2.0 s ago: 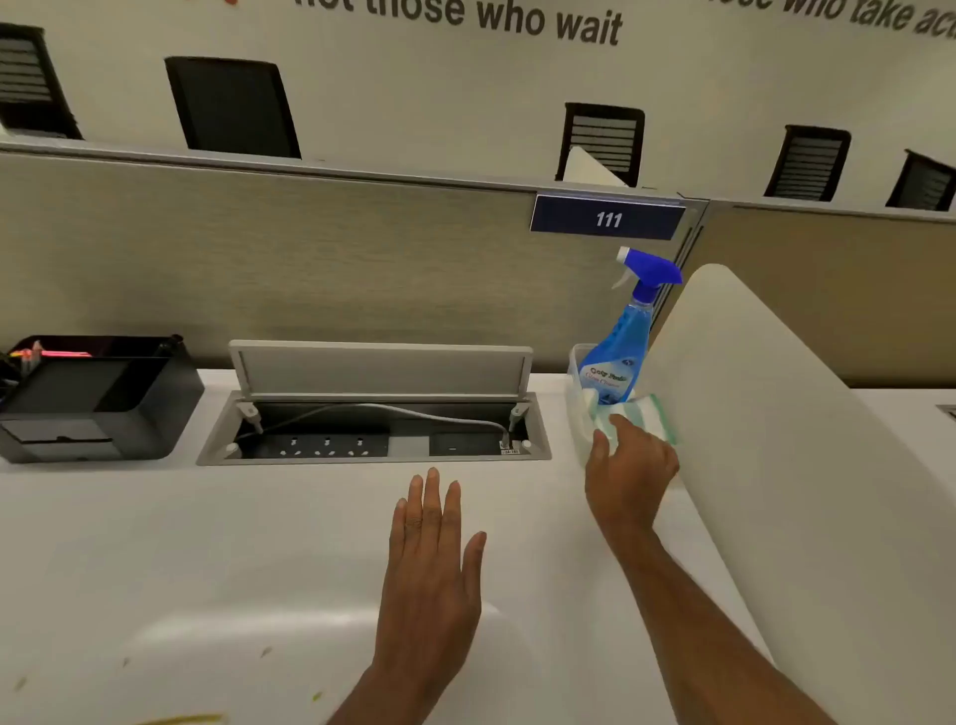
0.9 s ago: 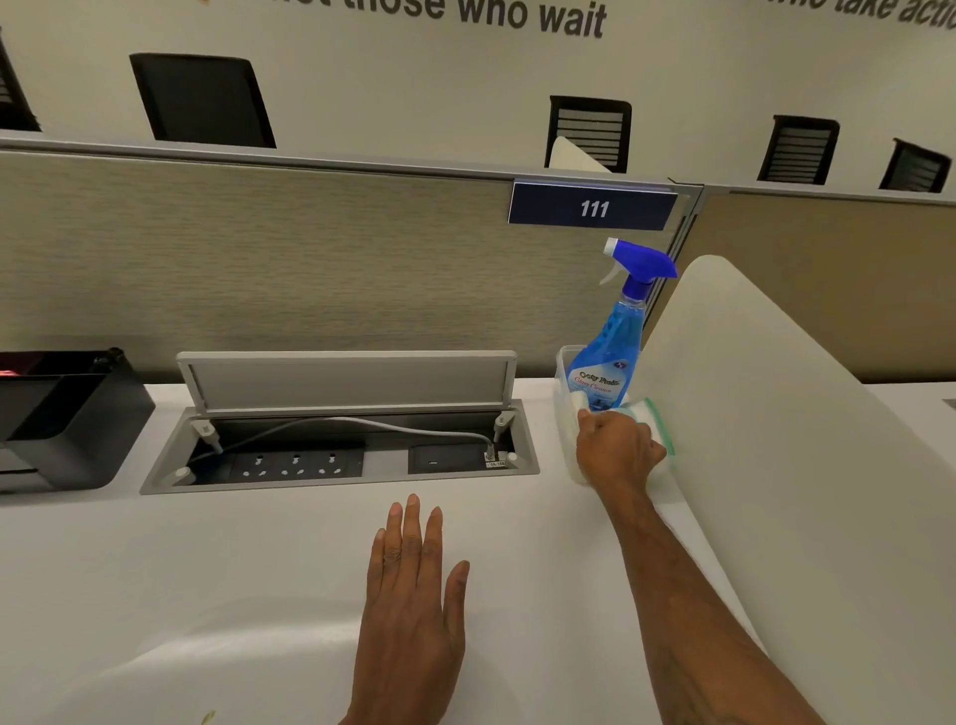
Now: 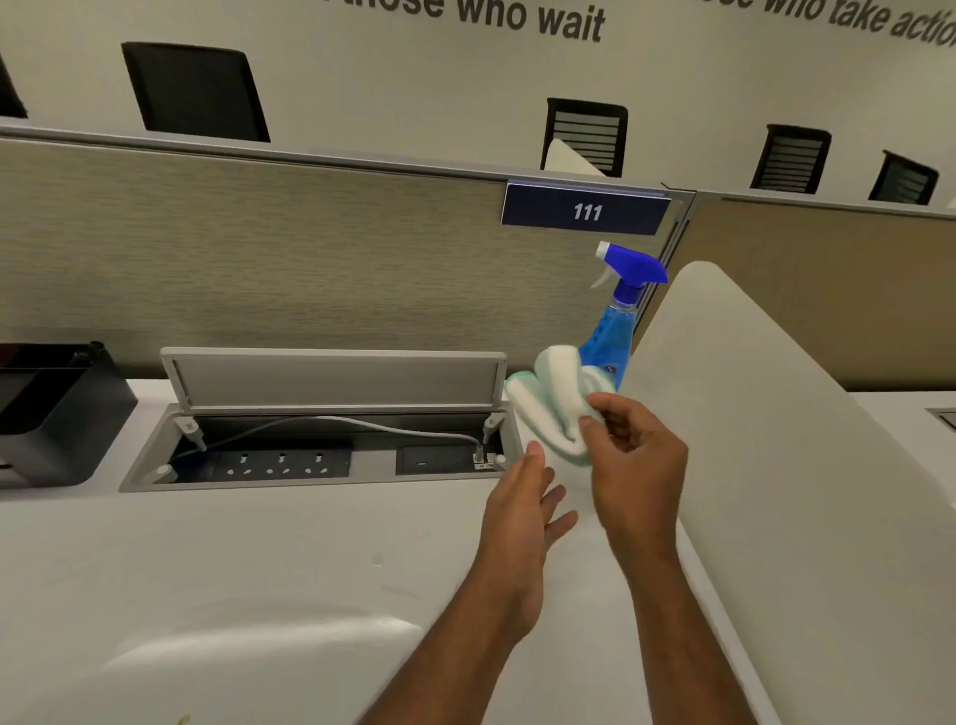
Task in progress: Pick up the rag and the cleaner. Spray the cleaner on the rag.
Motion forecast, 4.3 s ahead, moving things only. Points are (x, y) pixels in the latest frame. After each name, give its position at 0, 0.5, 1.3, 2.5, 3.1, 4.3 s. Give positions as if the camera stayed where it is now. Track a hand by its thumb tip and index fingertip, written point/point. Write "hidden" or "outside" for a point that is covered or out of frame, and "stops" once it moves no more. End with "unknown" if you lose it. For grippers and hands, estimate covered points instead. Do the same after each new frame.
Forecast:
green and white striped rag: (559, 401) (490, 451) (470, 542) (451, 465) (377, 426) (23, 451)
blue spray cleaner bottle: (615, 329) (615, 329) (615, 329) (593, 361) (587, 319) (3, 673)
left hand: (541, 446)/(546, 445) (477, 446)/(491, 449) (448, 460)/(445, 439) (419, 431)/(411, 411) (324, 379)/(326, 371) (28, 355)/(33, 312)
right hand: (587, 418)/(593, 394) (476, 559)/(509, 458) (497, 463)/(484, 448) (568, 306)/(583, 314) (563, 240)/(574, 227) (91, 422)/(158, 408)

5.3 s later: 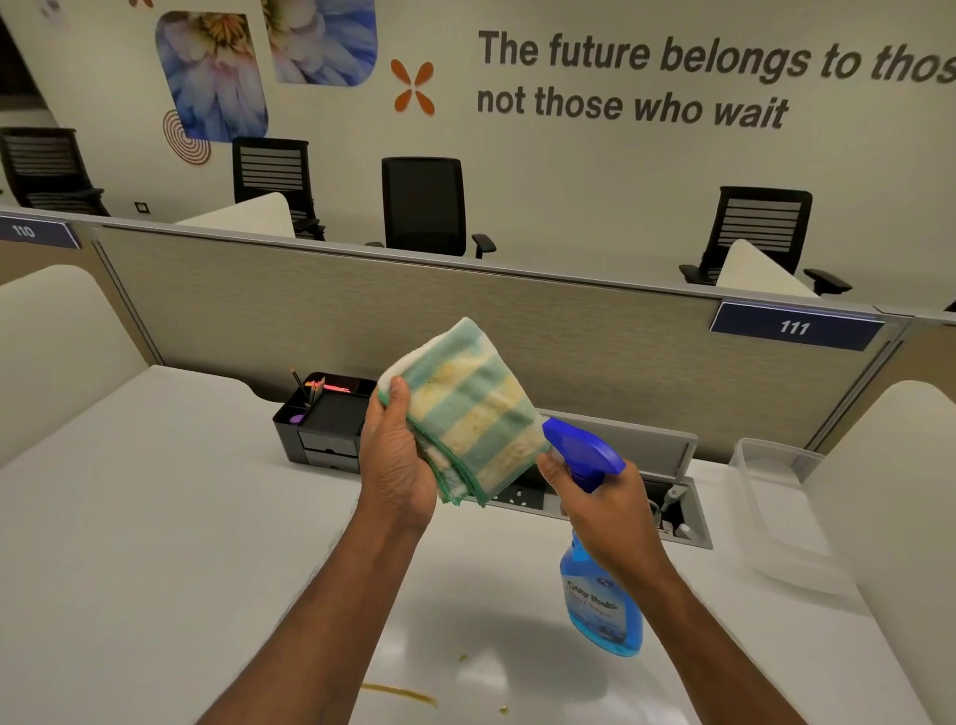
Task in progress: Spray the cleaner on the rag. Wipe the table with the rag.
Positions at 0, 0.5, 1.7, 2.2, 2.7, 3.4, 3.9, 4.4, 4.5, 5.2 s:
green and white striped rag: (465, 410) (464, 403) (548, 416) (594, 461) (595, 491) (599, 503) (595, 506) (598, 500) (597, 501) (469, 632)
blue spray cleaner bottle: (596, 549) (583, 563) (724, 506) (861, 439) (821, 450) (803, 459) (804, 446) (814, 444) stops
left hand: (401, 381)/(411, 372) (397, 378)/(405, 366) (490, 391)/(497, 382) (543, 427)/(542, 411) (548, 448)/(534, 439) (557, 465)/(555, 446) (554, 468)/(551, 450) (550, 465)/(554, 447) (546, 465)/(552, 449) (460, 585)/(441, 559)
right hand: (544, 455)/(562, 471) (519, 484)/(531, 484) (720, 434)/(719, 441) (882, 359)/(889, 376) (806, 396)/(823, 400) (802, 420)/(842, 427) (806, 412)/(835, 411) (746, 456)/(782, 441) (673, 478)/(691, 452) (478, 600)/(490, 599)

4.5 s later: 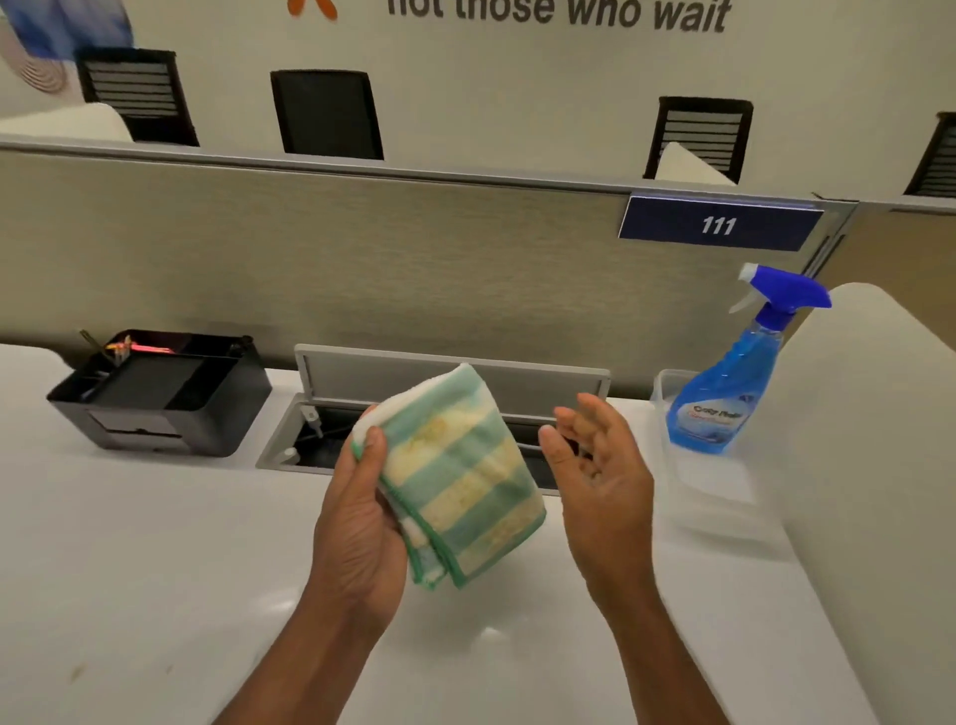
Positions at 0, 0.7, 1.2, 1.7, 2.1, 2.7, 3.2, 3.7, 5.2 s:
green and white striped rag: (453, 472) (213, 705) outside outside outside outside (236, 712) (43, 695) outside
left hand: (376, 431)/(392, 406) (195, 638)/(195, 589) outside outside outside outside outside outside outside
right hand: (550, 432)/(577, 394) (215, 661)/(266, 642) outside outside outside outside/(405, 705) (177, 696)/(252, 638) outside/(42, 629) outside

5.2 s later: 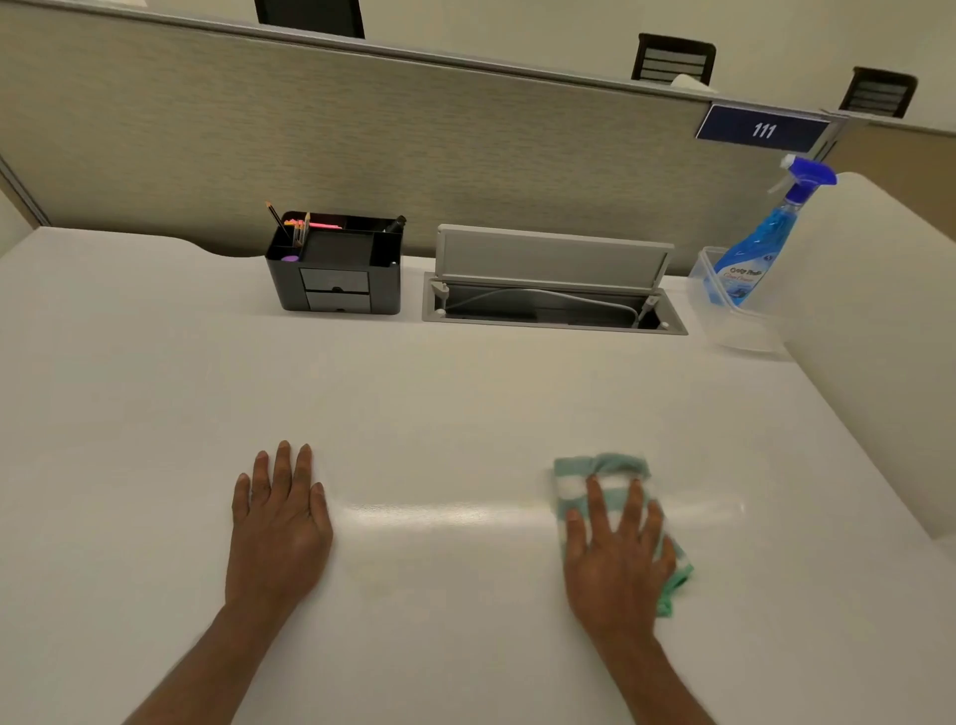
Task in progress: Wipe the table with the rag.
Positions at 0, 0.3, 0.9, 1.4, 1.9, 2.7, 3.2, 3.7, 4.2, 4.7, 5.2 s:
green and white striped rag: (614, 523) (705, 529) (542, 493) (400, 534) (529, 554) (580, 579) (395, 559) (367, 487) (424, 447) (635, 456) (743, 523)
left hand: (311, 492)/(299, 452) (312, 492)/(298, 452) (312, 493)/(299, 453) (312, 494)/(298, 454) (312, 494)/(300, 455) (311, 499)/(300, 459) (304, 497)/(297, 459) (292, 507)/(294, 463) (304, 501)/(291, 460) stops
right hand: (578, 519)/(597, 489) (666, 514)/(687, 496) (508, 488)/(523, 458) (345, 558)/(364, 508) (484, 579)/(499, 527) (554, 585)/(553, 546) (351, 611)/(352, 553) (317, 507)/(330, 462) (378, 448)/(403, 410) (598, 440)/(619, 427) (703, 499)/(732, 491)

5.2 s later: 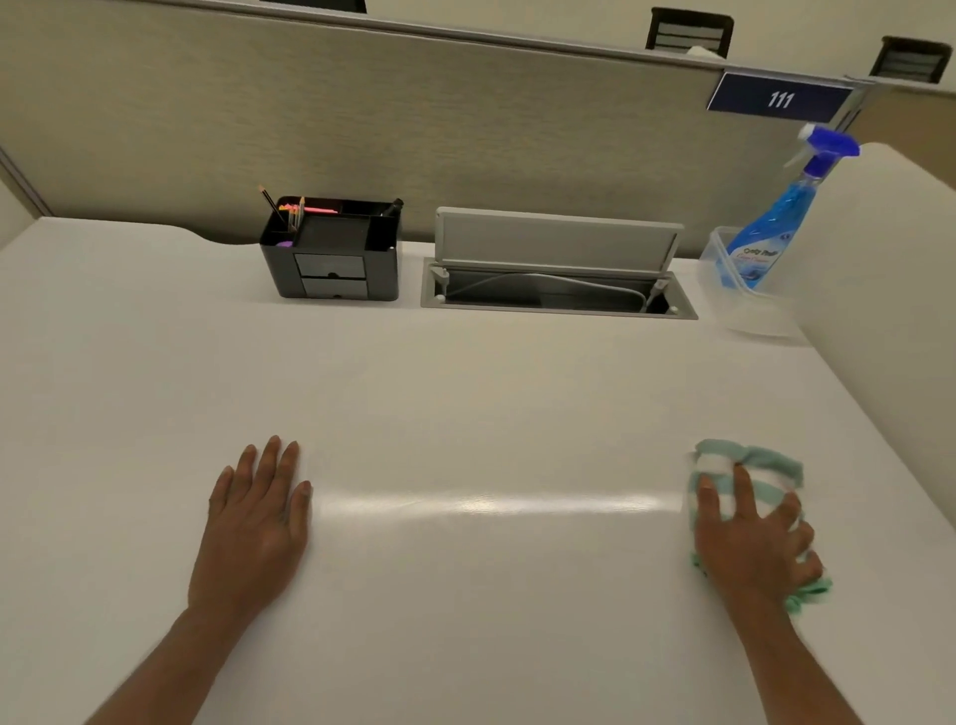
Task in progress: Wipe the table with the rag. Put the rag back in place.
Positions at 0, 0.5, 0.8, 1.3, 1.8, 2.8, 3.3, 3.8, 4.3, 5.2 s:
green and white striped rag: (753, 514) (530, 564) (418, 582) (370, 490) (361, 413) (643, 436) (744, 486) (688, 553) (562, 547) (447, 454)
left hand: (300, 491)/(288, 450) (298, 490)/(289, 449) (297, 488)/(287, 451) (293, 489)/(285, 445) (296, 489)/(288, 450) (298, 486)/(285, 444) (298, 489)/(285, 446) (299, 488)/(286, 445) (308, 489)/(291, 449) (432, 417)/(442, 417)
right hand: (710, 489)/(741, 480) (482, 568)/(508, 522) (355, 624)/(377, 557) (322, 497)/(350, 446) (314, 416)/(338, 377) (602, 417)/(634, 402) (708, 458)/(740, 449) (638, 532)/(670, 515) (506, 540)/(542, 500) (425, 470)/(423, 416)

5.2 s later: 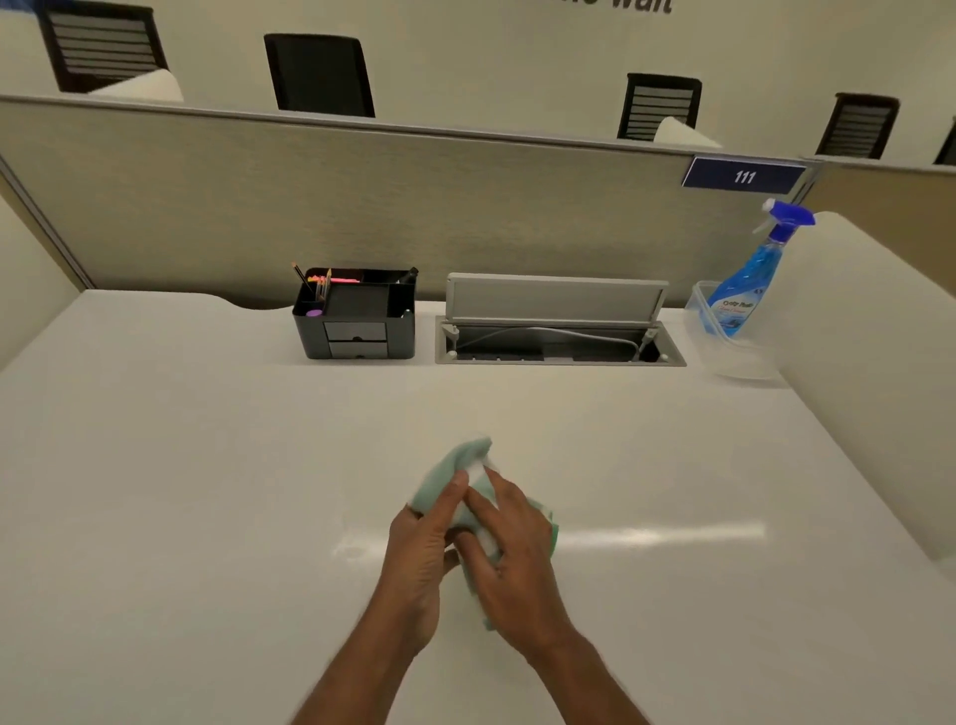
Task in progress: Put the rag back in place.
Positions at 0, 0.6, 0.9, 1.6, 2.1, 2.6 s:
green and white striped rag: (478, 508) (510, 470) (549, 462) (758, 373) (796, 313) (781, 308)
left hand: (466, 478)/(472, 475) (472, 443)/(474, 431) (489, 421)/(490, 433) (705, 363)/(709, 320) (772, 334)/(760, 296) (751, 327)/(748, 298)
right hand: (460, 523)/(455, 475) (547, 484)/(544, 477) (594, 474)/(595, 451) (781, 402)/(803, 361) (824, 343)/(834, 320) (803, 332)/(815, 310)

